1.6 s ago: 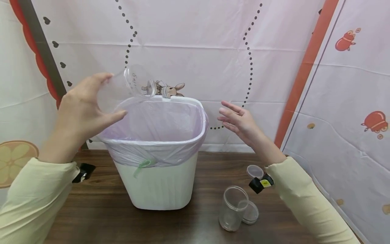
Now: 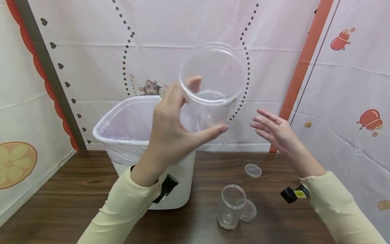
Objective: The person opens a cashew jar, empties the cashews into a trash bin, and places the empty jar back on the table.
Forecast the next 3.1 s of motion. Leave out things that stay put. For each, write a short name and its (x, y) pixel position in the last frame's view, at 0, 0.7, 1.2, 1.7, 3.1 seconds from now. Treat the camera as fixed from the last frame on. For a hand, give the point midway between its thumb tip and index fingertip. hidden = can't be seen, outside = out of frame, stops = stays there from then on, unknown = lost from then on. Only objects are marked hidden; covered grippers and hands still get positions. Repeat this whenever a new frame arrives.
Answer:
clear plastic jar: (210, 89) (239, 116) (245, 129) (240, 140) (235, 159)
left hand: (213, 105) (234, 123) (238, 135) (234, 144) (230, 162)
right hand: (256, 113) (263, 120) (263, 124) (265, 131) (268, 146)

